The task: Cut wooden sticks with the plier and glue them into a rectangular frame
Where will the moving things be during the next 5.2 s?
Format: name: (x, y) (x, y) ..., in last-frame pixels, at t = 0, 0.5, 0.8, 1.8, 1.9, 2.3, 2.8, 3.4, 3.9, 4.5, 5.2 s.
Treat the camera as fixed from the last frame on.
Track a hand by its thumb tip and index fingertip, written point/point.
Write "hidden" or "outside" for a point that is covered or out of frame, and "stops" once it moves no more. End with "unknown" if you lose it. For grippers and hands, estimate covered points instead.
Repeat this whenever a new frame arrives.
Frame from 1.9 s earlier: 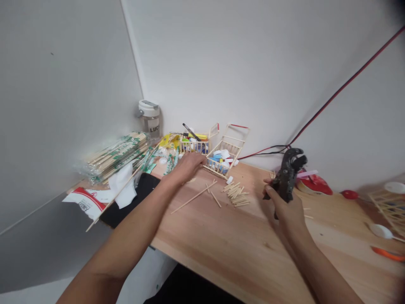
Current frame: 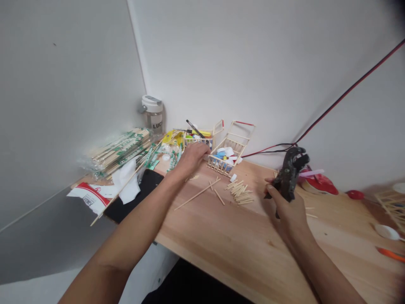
black cutting pliers: (289, 174) (289, 174) (289, 174) (299, 173) (293, 174) (286, 174) (281, 174) (272, 175) (274, 174) (259, 181) (268, 175)
wooden stick: (220, 160) (221, 159) (220, 159) (246, 179) (249, 180) (249, 183) (247, 186) (252, 184) (250, 182) (249, 188) (247, 193)
left hand: (209, 153)/(209, 157) (210, 153)/(210, 157) (210, 152)/(210, 157) (252, 181)/(243, 183) (256, 184)/(246, 186) (255, 186)/(247, 188) (255, 185)/(250, 187) (257, 190)/(252, 190) (255, 188)/(247, 188) (255, 199)/(252, 203) (247, 195)/(247, 198)
right hand: (268, 185)/(267, 181) (267, 185)/(267, 182) (267, 185)/(266, 181) (272, 185)/(267, 181) (269, 186)/(264, 182) (265, 187)/(259, 184) (259, 188)/(255, 188) (254, 190)/(252, 195) (258, 192)/(263, 204) (255, 201)/(258, 206) (261, 193)/(261, 196)

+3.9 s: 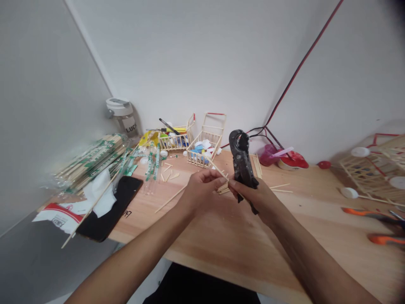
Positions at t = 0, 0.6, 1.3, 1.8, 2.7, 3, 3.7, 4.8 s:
black cutting pliers: (242, 160) (231, 170) (239, 162) (238, 166) (223, 177) (223, 177) stops
wooden stick: (221, 172) (223, 178) (222, 183) (208, 159) (212, 159) (212, 159) (210, 160) (214, 162)
left hand: (225, 177)/(220, 179) (228, 187)/(227, 192) (221, 185)/(222, 188) (200, 162)/(201, 164) (208, 169)/(205, 172) (208, 168)/(204, 171) (208, 169)/(206, 169) (207, 172)/(209, 176)
right hand: (229, 181)/(236, 191) (229, 190)/(232, 194) (234, 181)/(236, 183) (235, 177)/(234, 181) (221, 189)/(225, 182) (220, 189)/(226, 184) (220, 189)/(234, 197) (224, 186)/(237, 200)

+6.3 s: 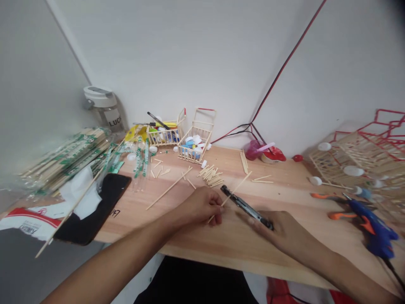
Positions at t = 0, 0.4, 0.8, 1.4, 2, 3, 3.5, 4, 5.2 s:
black cutting pliers: (247, 209) (248, 210) (246, 210) (246, 211) (246, 211) (245, 202) (254, 192) hidden (328, 153)
wooden stick: (229, 197) (230, 200) (229, 201) (228, 203) (228, 204) (224, 199) (216, 198) (244, 179) hidden
left hand: (224, 213)/(222, 219) (226, 216)/(223, 223) (225, 217)/(222, 222) (224, 219)/(221, 224) (224, 219)/(222, 226) (226, 207)/(221, 216) (222, 199)/(218, 205) (254, 179)/(249, 180) (258, 180)/(259, 177)
right hand: (247, 219)/(255, 231) (248, 221)/(255, 233) (248, 219)/(256, 234) (247, 220)/(258, 236) (247, 221)/(262, 239) (246, 213)/(247, 222) (259, 203)/(265, 220) unknown

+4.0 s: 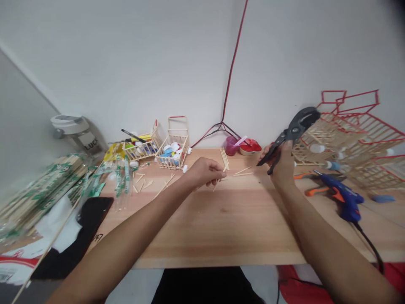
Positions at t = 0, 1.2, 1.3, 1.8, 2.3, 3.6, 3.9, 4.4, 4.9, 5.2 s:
black cutting pliers: hidden (287, 139) (286, 138) (285, 140) (282, 142) (226, 164) (228, 162) (232, 159) (228, 159) (227, 159)
wooden stick: (220, 177) hidden hidden hidden (217, 173) (217, 191) (216, 190) (215, 182) stops
short wooden stick: hidden hidden hidden hidden (221, 175) (220, 191) (218, 190) (218, 182) stops
left hand: (228, 175)/(225, 177) (236, 174)/(237, 171) (226, 175)/(227, 172) (214, 176)/(216, 175) (224, 181)/(222, 178) (227, 198)/(226, 194) (223, 196)/(223, 193) (217, 188)/(222, 190) stops

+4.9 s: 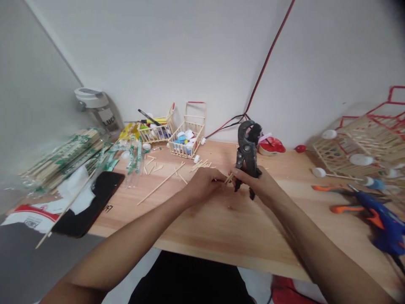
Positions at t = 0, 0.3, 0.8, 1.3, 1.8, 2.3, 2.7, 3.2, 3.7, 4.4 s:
black cutting pliers: (247, 155) (245, 154) (240, 154) (252, 151) (244, 157) (242, 158) (244, 161) (237, 163) stops
wooden stick: (228, 178) (227, 178) (225, 176) (222, 181) (224, 189) (225, 192) (229, 193) (228, 194) (229, 196) (229, 200)
short wooden stick: (230, 179) (229, 178) (227, 177) (223, 181) (225, 190) (226, 193) (230, 194) (230, 194) (230, 198) (230, 202)
long wooden stick: (161, 183) (161, 183) (161, 183) (161, 183) (161, 183) (161, 183) (161, 183) (163, 181) (197, 175) (224, 183)
left hand: (225, 185)/(233, 186) (225, 186)/(232, 185) (226, 184)/(230, 188) (231, 186)/(230, 186) (234, 193)/(230, 195) (234, 196)/(228, 195) (216, 181)/(217, 184) (156, 185)/(154, 190) (201, 175)/(196, 179) (235, 185)/(225, 188)
right hand: (232, 170)/(232, 177) (230, 169)/(230, 176) (226, 169)/(229, 180) (236, 167)/(228, 159) (227, 171)/(229, 174) (226, 172)/(233, 180) (229, 173)/(238, 183) (228, 175)/(238, 185) (226, 172)/(234, 185) (223, 175)/(230, 185)

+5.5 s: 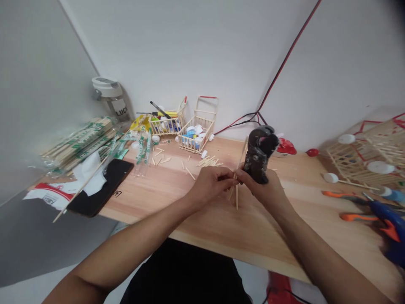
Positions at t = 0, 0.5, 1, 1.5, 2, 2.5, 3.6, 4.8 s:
black cutting pliers: (258, 158) (259, 164) (254, 156) (258, 156) (264, 154) (253, 157) (259, 155) (279, 151)
wooden stick: (232, 188) (231, 192) (231, 195) (233, 187) (235, 183) (226, 187) (222, 182) (251, 176)
long wooden stick: (237, 171) (238, 171) (235, 180) (240, 174) (242, 171) (232, 176) (228, 168) (234, 187)
left hand: (239, 182)/(237, 187) (236, 182)/(237, 185) (239, 184)/(236, 190) (236, 182)/(234, 193) (237, 186)/(237, 192) (239, 183)/(236, 191) (235, 175)/(233, 183) (242, 197)/(237, 204)
right hand: (237, 172)/(238, 175) (237, 174)/(239, 177) (237, 175)/(239, 178) (239, 169)/(244, 177) (243, 166)/(246, 171) (236, 169)/(239, 176) (241, 167)/(239, 168) (257, 158)/(257, 157)

